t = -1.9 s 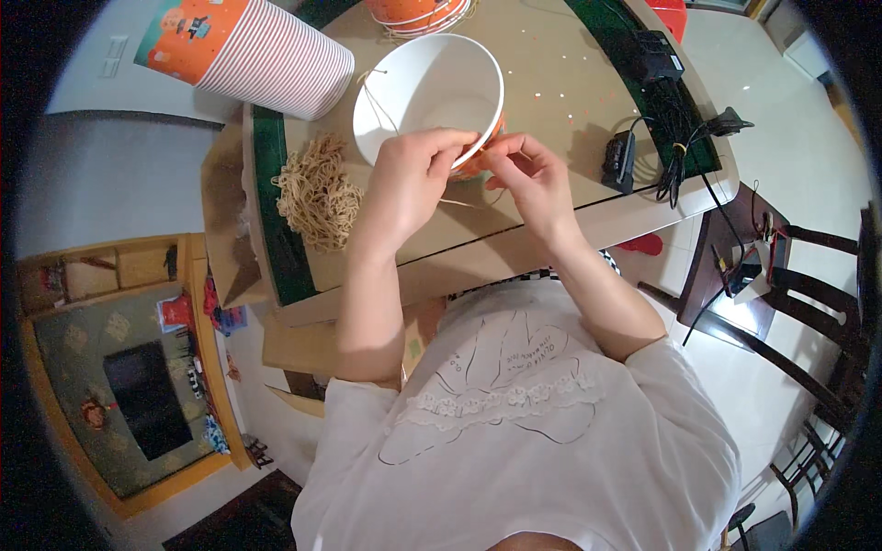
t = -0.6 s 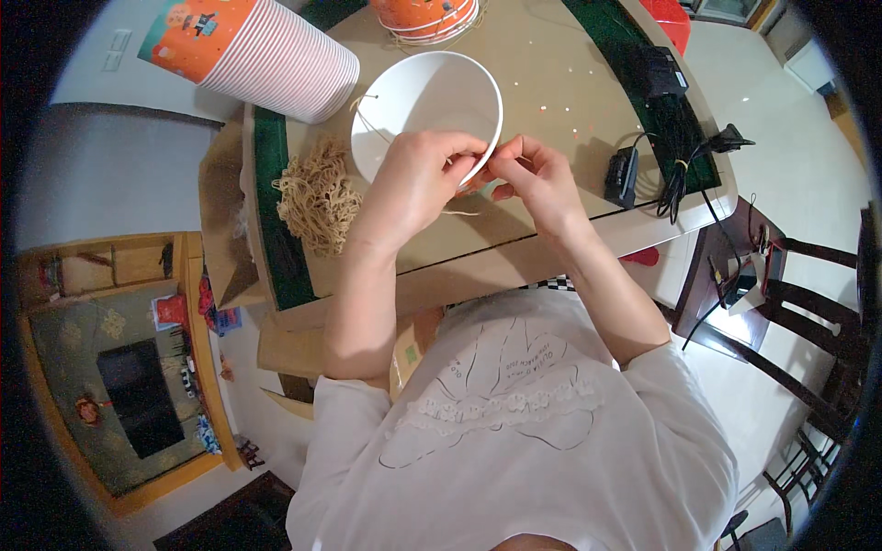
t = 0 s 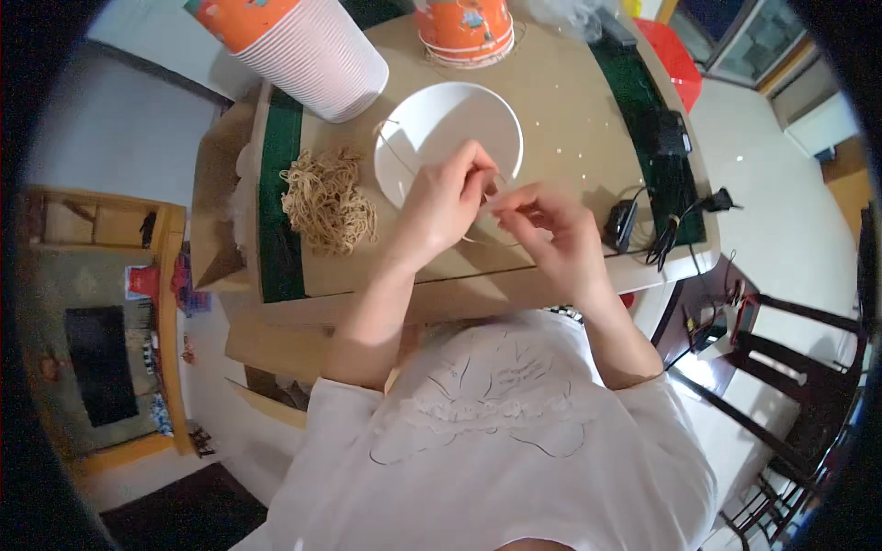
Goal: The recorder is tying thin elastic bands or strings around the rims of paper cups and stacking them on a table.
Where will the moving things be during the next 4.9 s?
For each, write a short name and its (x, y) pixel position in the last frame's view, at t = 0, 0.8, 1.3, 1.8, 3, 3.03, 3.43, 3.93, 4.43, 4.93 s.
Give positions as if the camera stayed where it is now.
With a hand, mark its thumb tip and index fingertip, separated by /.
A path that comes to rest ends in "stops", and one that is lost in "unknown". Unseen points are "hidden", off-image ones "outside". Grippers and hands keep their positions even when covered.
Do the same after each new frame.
orange paper tub with white interior: (449, 141) (451, 157) (442, 151) (424, 179) (428, 186) (428, 185) (422, 180) (424, 175) stops
piece of tan twine: (480, 220) (424, 205) (418, 208) (479, 216) (387, 207) (387, 206) (379, 208) (382, 199) (388, 203) (389, 207)
left hand: (485, 173)/(485, 170) (492, 246)/(481, 235) (478, 233)/(467, 229) (473, 215)/(469, 199) (476, 222)/(476, 224) (474, 218)/(477, 223) (465, 202)/(476, 208) (465, 206)/(473, 198) (465, 202)/(466, 196) (473, 207)/(468, 203)
right hand: (509, 216)/(501, 202) (500, 181)/(503, 181) (494, 191)/(497, 185) (499, 217)/(495, 213) (488, 217)/(486, 210) (489, 218)/(487, 210) (491, 221)/(484, 200) (489, 214)/(488, 202) (485, 215)/(489, 201) (492, 219)/(491, 203)

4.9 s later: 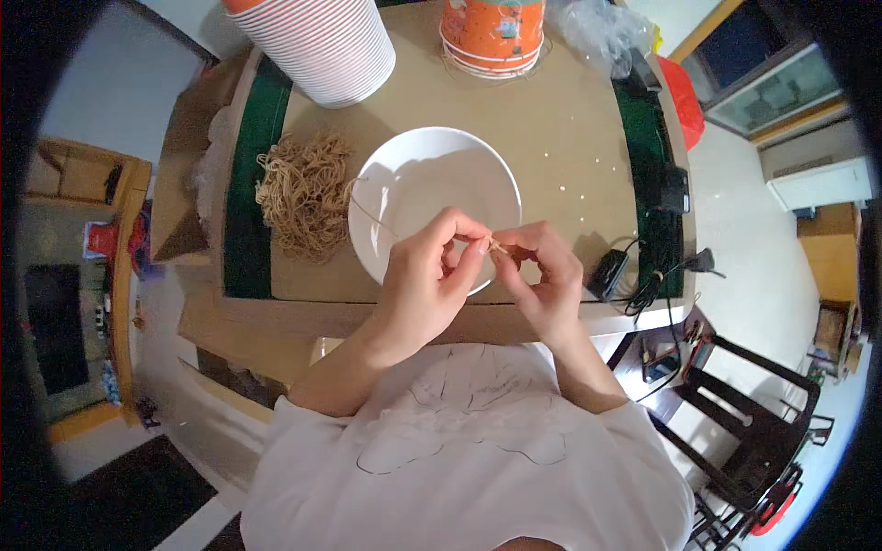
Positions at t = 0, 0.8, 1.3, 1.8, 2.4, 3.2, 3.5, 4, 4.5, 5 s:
orange paper tub with white interior: (434, 200) (441, 205) (445, 207) (446, 206) (440, 209) (432, 208) (434, 207) (457, 268) (484, 258) (491, 250)
piece of tan twine: (386, 229) (393, 234) (389, 236) (395, 237) (381, 248) (383, 247) (391, 247) (518, 186) (429, 172) (406, 266)
left hand: (480, 245)/(474, 240) (484, 246)/(481, 241) (492, 241)/(486, 236) (491, 237)/(475, 240) (485, 251)/(473, 242) (499, 266)/(489, 260) (505, 262)/(507, 264) (475, 162)/(485, 163) (415, 168)/(416, 165) (446, 201)/(448, 202)
right hand: (495, 258)/(499, 243) (507, 252)/(510, 244) (508, 249)/(509, 241) (507, 250)/(508, 242) (513, 245)/(518, 228) (530, 255)/(528, 245) (541, 245)/(540, 235) (539, 250)/(545, 200) (554, 245)/(552, 213) (563, 199)/(563, 217)

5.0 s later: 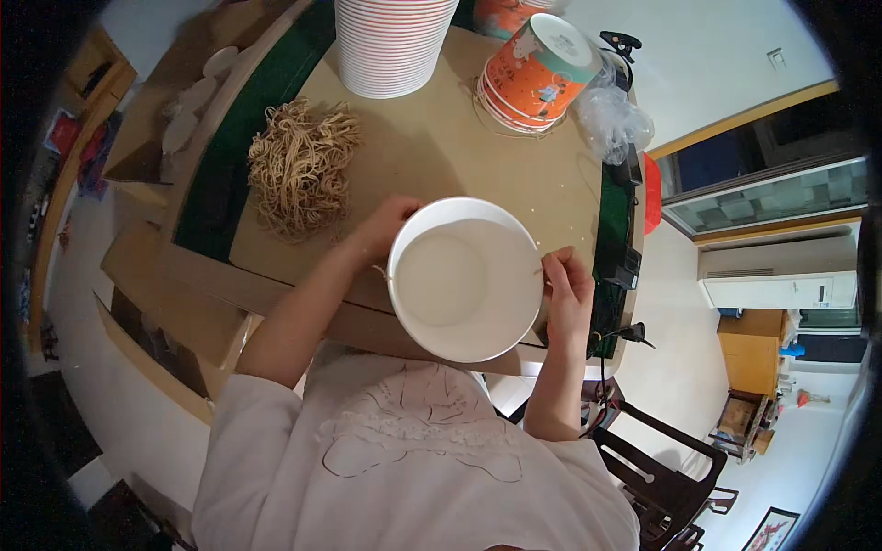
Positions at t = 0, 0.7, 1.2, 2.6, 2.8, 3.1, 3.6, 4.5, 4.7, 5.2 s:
orange paper tub with white interior: (464, 280) (494, 285) (638, 16) (532, 71) stops
piece of tan twine: (382, 271) (398, 272) (626, 42) hidden hidden hidden hidden hidden hidden hidden
orange paper tub with white interior: hidden outside outside outside outside outside outside (485, 186) stops
left hand: (436, 222)/(434, 224) (406, 238)/(407, 231) outside outside outside outside unknown
right hand: (548, 253)/(544, 268) (557, 287)/(553, 260) (675, 84)/(706, 55) outside outside outside outside (590, 239)/(588, 217) (578, 264)/(574, 244) (557, 286)/(552, 267)

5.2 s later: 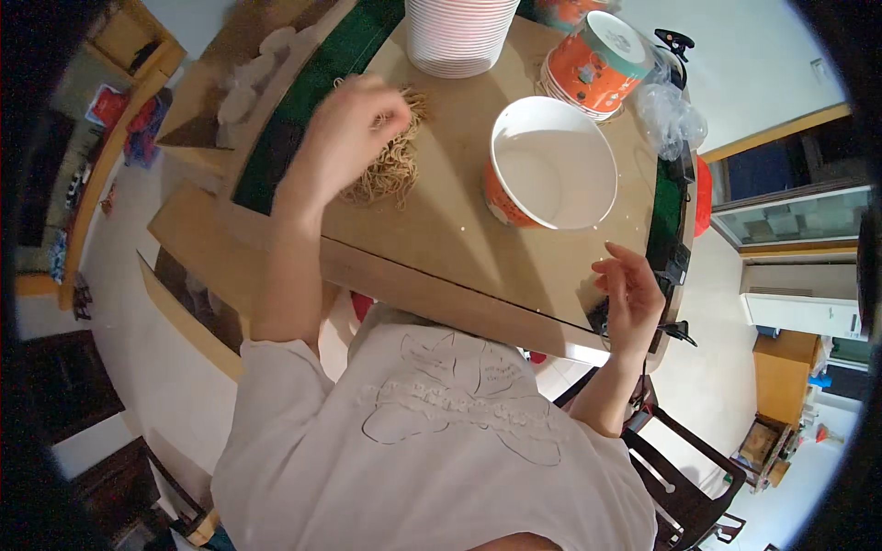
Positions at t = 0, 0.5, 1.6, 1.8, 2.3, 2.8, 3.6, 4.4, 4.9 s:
piece of tan twine: hidden (379, 88) hidden hidden (486, 283) (504, 322) (526, 280) (541, 277) (552, 296)
left hand: (396, 124)/(392, 117) (382, 51)/(380, 51) (326, 1)/(325, 14) (483, 199)/(475, 191) (410, 272)/(410, 269) (422, 332)/(426, 330) (473, 252)/(472, 248) (523, 264)/(524, 261) (561, 205)/(570, 190)
right hand: (613, 265)/(609, 247) (613, 286)/(611, 263) (391, 173)/(388, 150) (464, 244)/(468, 215) (553, 291)/(553, 288) (528, 282)/(541, 245) (545, 306)/(552, 300) (538, 283)/(539, 278) (580, 218)/(579, 215)

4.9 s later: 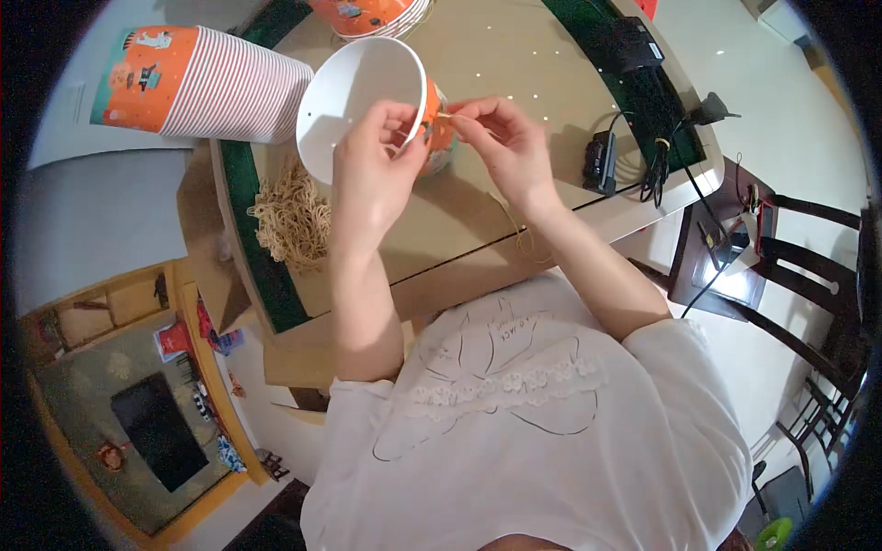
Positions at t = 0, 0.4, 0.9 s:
piece of tan twine: (507, 214) (519, 239) (512, 232)
right hand: (456, 122)/(456, 119) (443, 128)/(445, 127) (442, 133)/(446, 130)

